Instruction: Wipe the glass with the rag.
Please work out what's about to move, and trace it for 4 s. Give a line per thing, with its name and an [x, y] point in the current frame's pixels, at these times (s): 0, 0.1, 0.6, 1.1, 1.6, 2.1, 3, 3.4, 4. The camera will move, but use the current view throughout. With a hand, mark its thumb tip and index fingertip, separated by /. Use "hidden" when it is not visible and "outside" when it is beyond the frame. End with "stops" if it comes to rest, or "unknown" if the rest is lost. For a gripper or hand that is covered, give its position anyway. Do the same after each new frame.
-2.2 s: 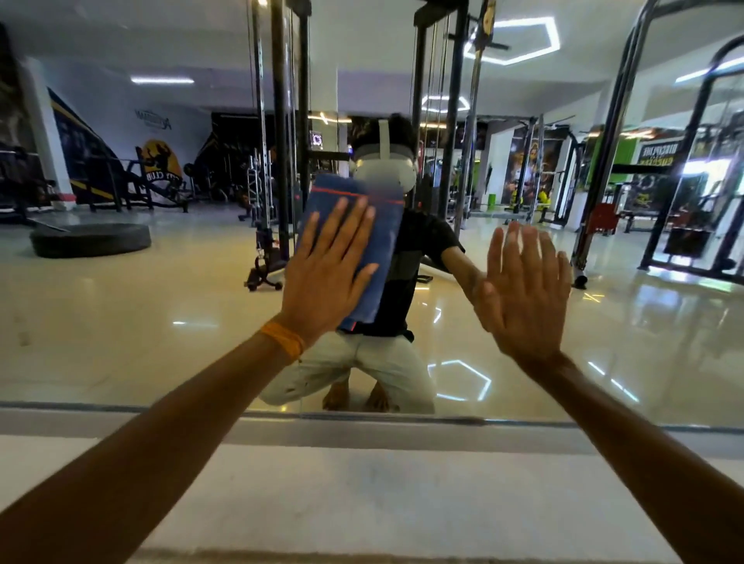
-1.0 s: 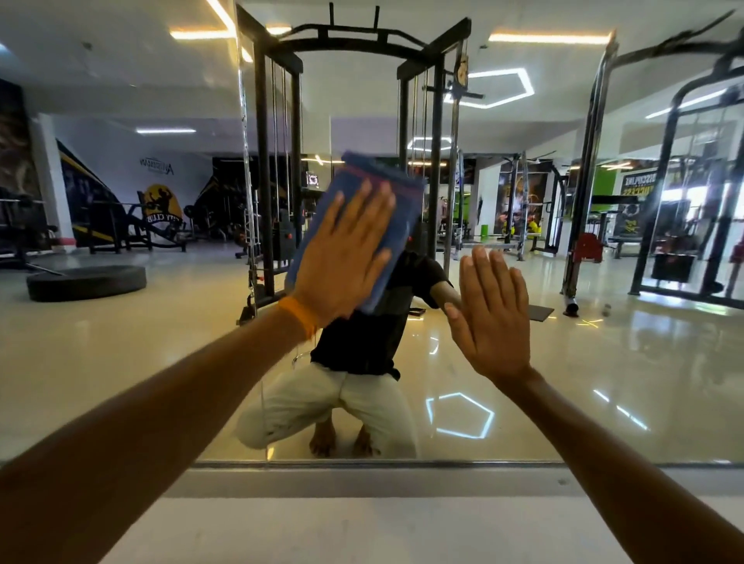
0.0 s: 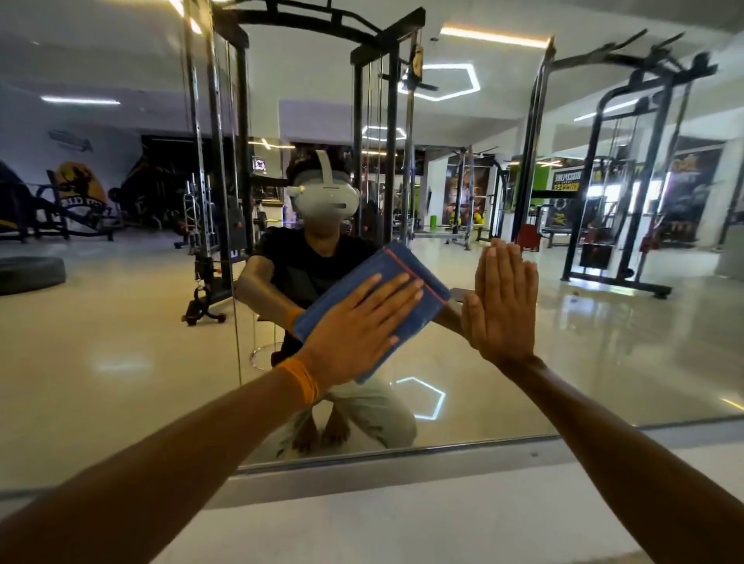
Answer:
folded blue rag with red stripe: [372, 312] [373, 301] [365, 322] [357, 364] [341, 352] [367, 357] [401, 391] [402, 402] [312, 338]
left hand: [401, 329]/[411, 282] [401, 315]/[410, 267] [390, 336]/[403, 291] [375, 381]/[396, 342] [363, 371]/[373, 329] [392, 371]/[394, 330] [416, 408]/[433, 372] [423, 428]/[434, 388] [339, 337]/[313, 294]
right hand: [473, 289]/[496, 247] [473, 289]/[496, 247] [474, 289]/[497, 246] [475, 291]/[497, 250] [473, 290]/[497, 252] [472, 292]/[496, 252] [504, 349]/[514, 311] [503, 349]/[516, 312] [441, 339]/[449, 300]

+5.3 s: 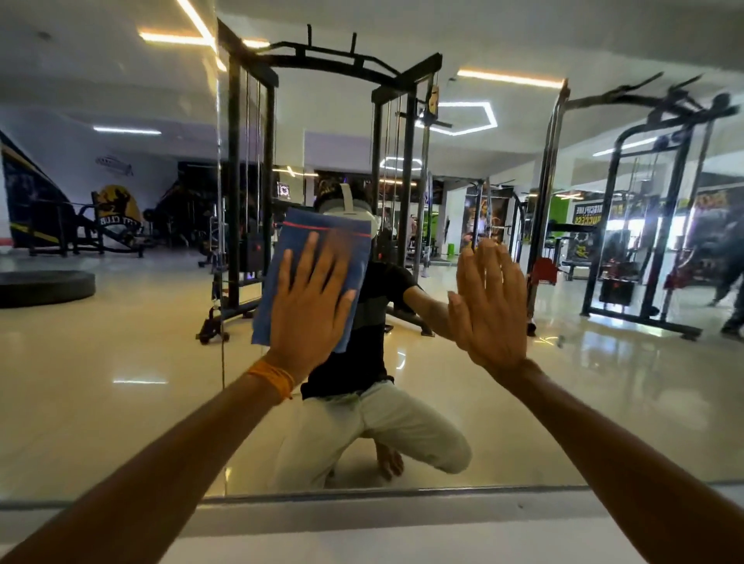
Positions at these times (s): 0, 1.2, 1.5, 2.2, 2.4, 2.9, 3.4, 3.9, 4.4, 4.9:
folded blue rag with red stripe: [314, 279] [426, 234] [452, 315] [459, 283] [471, 365] [464, 411] [452, 432] [426, 423] [399, 419] [368, 362]
left hand: [350, 289]/[337, 244] [452, 241]/[448, 194] [483, 336]/[489, 296] [485, 288]/[483, 246] [501, 387]/[506, 345] [482, 433]/[507, 401] [470, 456]/[497, 431] [444, 446]/[470, 415] [414, 441]/[443, 410] [394, 385]/[408, 347]
right hand: [456, 288]/[476, 247] [542, 286]/[564, 246] [543, 289]/[562, 248] [565, 333]/[580, 294] [567, 333]/[579, 294] [570, 333]/[581, 295] [570, 333]/[582, 295] [558, 335]/[583, 298] [555, 335]/[580, 299] [485, 360]/[492, 321]

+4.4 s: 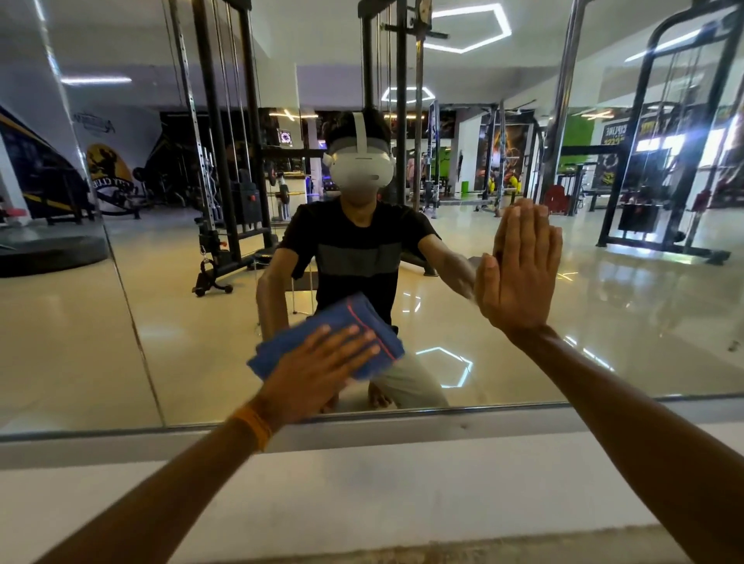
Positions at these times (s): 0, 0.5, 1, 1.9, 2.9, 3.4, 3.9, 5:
folded blue rag with red stripe: [327, 349] [280, 292] [270, 232] [321, 56] [420, 159] [415, 226] [417, 276] [348, 256]
left hand: [347, 371]/[369, 338] [313, 314]/[322, 273] [311, 241]/[309, 191] [368, 80]/[371, 7] [459, 177]/[470, 119] [449, 246]/[457, 196] [448, 298]/[465, 256] [383, 269]/[381, 222]
right hand: [492, 251]/[522, 208] [413, 283]/[420, 240] [411, 282]/[419, 239] [488, 123]/[501, 70] [553, 196]/[582, 150] [552, 199]/[580, 152] [539, 268]/[565, 228] [532, 268]/[565, 231]

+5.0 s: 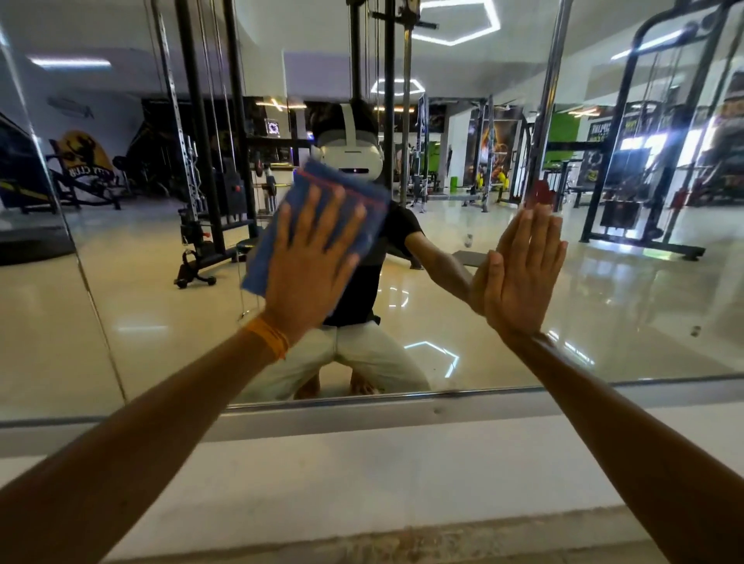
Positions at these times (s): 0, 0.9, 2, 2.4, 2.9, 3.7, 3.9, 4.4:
folded blue rag with red stripe: [317, 235] [273, 278] [377, 453] [349, 412] [337, 406] [330, 410] [395, 413] [376, 425]
left hand: [354, 249]/[351, 201] [288, 277]/[278, 245] [350, 451]/[350, 412] [263, 406]/[250, 362] [259, 417]/[246, 379] [229, 406]/[212, 364] [228, 410]/[208, 366] [218, 415]/[206, 370]
right hand: [502, 250]/[536, 213] [417, 315]/[423, 287] [385, 431]/[378, 430] [330, 443]/[321, 406] [317, 437]/[309, 402] [318, 433]/[309, 403] [381, 435]/[374, 403] [372, 435]/[365, 397]

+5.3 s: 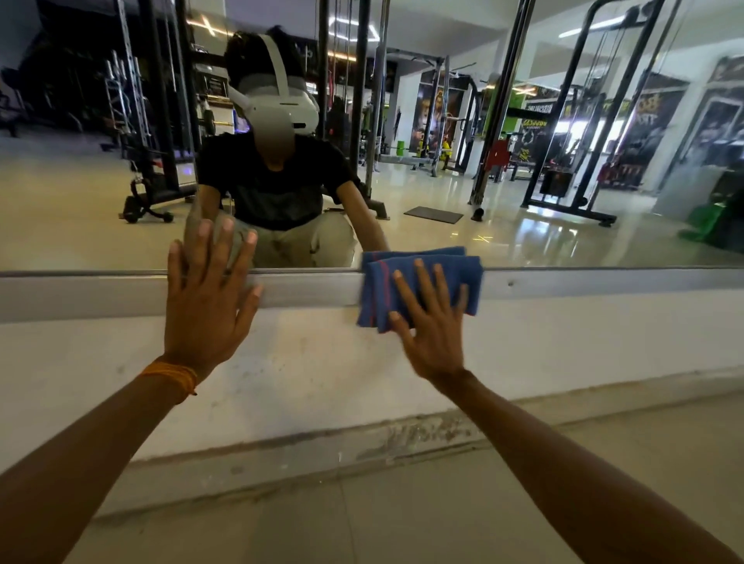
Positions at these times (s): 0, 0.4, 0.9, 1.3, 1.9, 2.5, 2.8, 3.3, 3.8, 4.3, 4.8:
folded blue rag with red stripe: [420, 291] [392, 289] [418, 286] [366, 294] [396, 291] [430, 288] [286, 284] [222, 284] [232, 288] [251, 290] [274, 290]
left hand: [258, 280]/[244, 231] [262, 281]/[244, 231] [262, 283]/[243, 233] [261, 283]/[243, 233] [219, 290]/[209, 241] [185, 296]/[175, 244] [169, 295]/[164, 245] [79, 297]/[69, 245] [37, 303]/[22, 247] [35, 313]/[19, 257] [18, 300]/outside
right hand: [397, 308]/[409, 269] [374, 310]/[376, 271] [401, 304]/[408, 268] [352, 321]/[348, 283] [378, 316]/[377, 278] [404, 310]/[411, 273] [263, 320]/[248, 281] [200, 324]/[179, 284] [203, 321]/[196, 279] [223, 322]/[215, 281] [237, 316]/[243, 275]

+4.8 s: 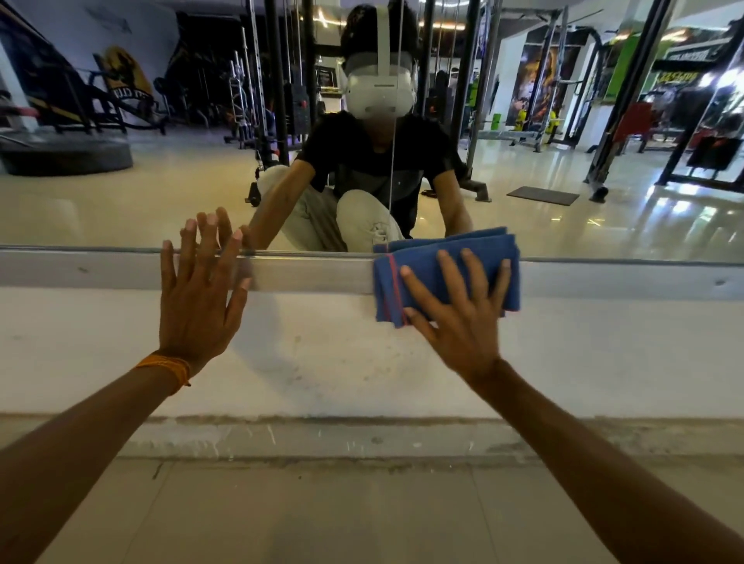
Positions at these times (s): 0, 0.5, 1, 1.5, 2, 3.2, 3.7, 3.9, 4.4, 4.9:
folded blue rag with red stripe: [446, 277] [446, 279] [416, 275] [376, 277] [366, 275] [304, 271] [278, 271] [177, 269] [135, 269] [109, 266]
left hand: [243, 275]/[229, 228] [235, 266]/[225, 219] [161, 271]/[154, 223] [147, 273]/[141, 227] [146, 274]/[138, 228] [132, 272]/[123, 224] [82, 258]/[77, 210] [70, 257]/[67, 209] [9, 252]/[0, 204] [10, 267]/outside
right hand: [408, 301]/[418, 261] [405, 301]/[419, 256] [381, 296]/[401, 251] [346, 300]/[370, 253] [334, 293]/[362, 250] [265, 294]/[281, 249] [241, 292]/[257, 245] [154, 299]/[151, 253] [115, 304]/[115, 260] [91, 300]/[88, 251]

